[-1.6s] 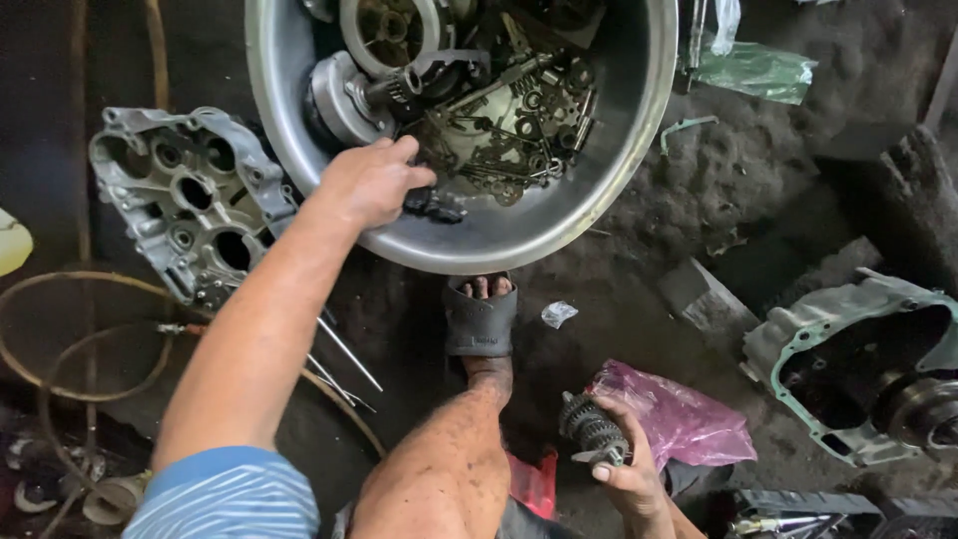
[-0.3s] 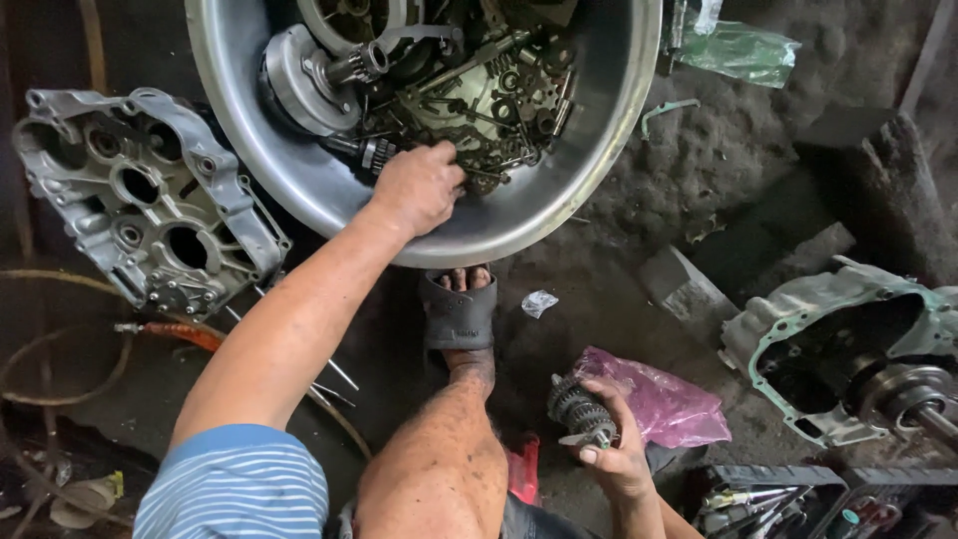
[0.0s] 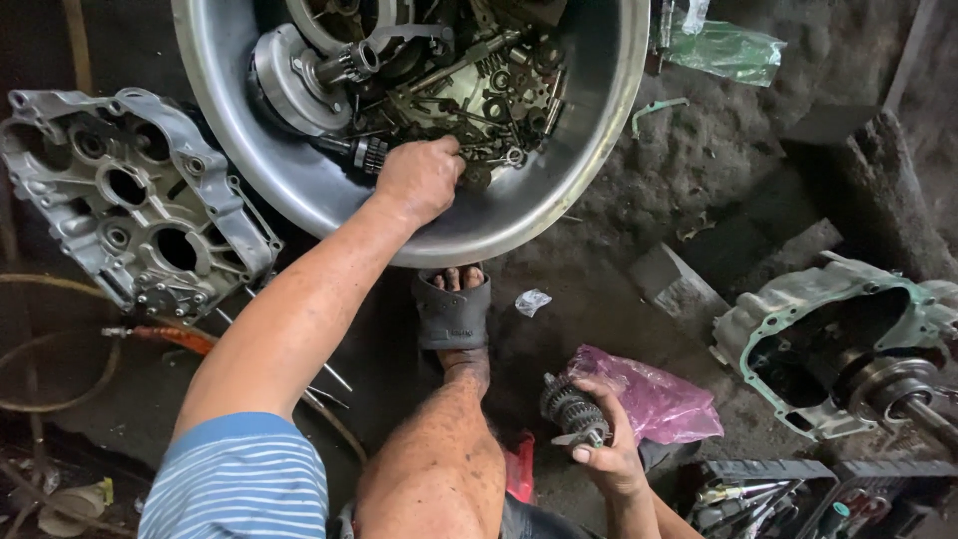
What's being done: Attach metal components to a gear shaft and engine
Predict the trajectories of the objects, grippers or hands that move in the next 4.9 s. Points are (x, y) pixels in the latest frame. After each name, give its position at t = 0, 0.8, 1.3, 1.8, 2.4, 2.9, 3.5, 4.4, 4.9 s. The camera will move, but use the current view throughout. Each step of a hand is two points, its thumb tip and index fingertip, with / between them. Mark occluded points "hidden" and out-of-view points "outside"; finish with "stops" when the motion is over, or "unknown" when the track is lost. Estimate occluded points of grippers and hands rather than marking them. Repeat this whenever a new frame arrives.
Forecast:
left hand: (436, 177)/(446, 188) (464, 179)/(469, 166) (452, 170)/(490, 118) (413, 201)/(448, 196) (474, 181)/(504, 148) (448, 169)/(446, 156) (440, 198)/(492, 183) (509, 170)/(539, 115) (519, 156)/(542, 99)
right hand: (579, 452)/(577, 384) (577, 452)/(574, 383) (573, 448)/(572, 382) (572, 448)/(570, 381) (568, 446)/(566, 382) stops

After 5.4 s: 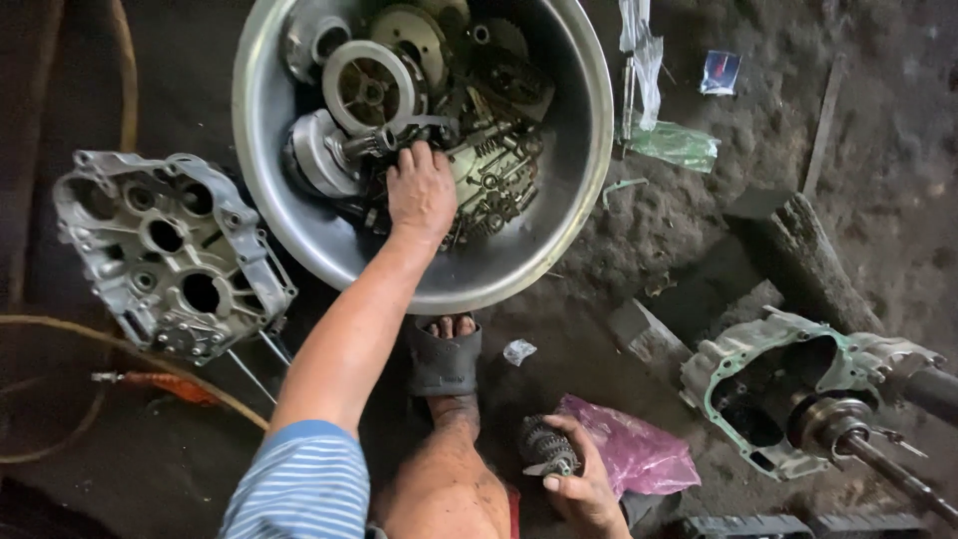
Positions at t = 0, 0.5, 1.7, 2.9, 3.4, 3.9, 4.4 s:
gear cluster with shift fork: (549, 448) (549, 450) (541, 473) (555, 452) stops
silver clutch drum with pinion: (328, 153) (328, 153) hidden hidden (344, 152) (315, 132) (373, 57)
long steel spindle shaft: (469, 144) (457, 150) hidden (439, 23) (439, 23) (439, 23) hidden
left hand: (438, 166)/(434, 158) (417, 123)/(402, 151) (382, 37)/(358, 12) (389, 155)/(360, 104) (373, 183)/(303, 137) (325, 138)/(271, 107) (346, 25)/(334, 44)
right hand: (550, 485)/(547, 421) (549, 485)/(548, 422) (539, 501)/(540, 437) (558, 486)/(553, 425) stops

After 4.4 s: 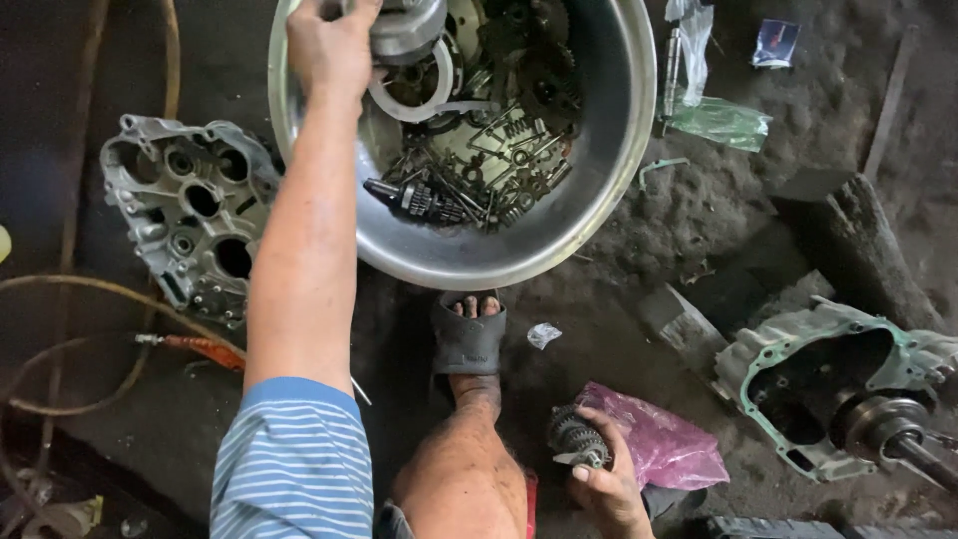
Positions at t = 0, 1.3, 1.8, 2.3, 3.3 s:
short dark gear shaft: (416, 201) (429, 231) (471, 77) (478, 67) (478, 67)
left hand: outside/(362, 10) (418, 245)/(435, 215) (435, 110)/(438, 62) (420, 78)/(419, 58) (342, 167)/(345, 169)

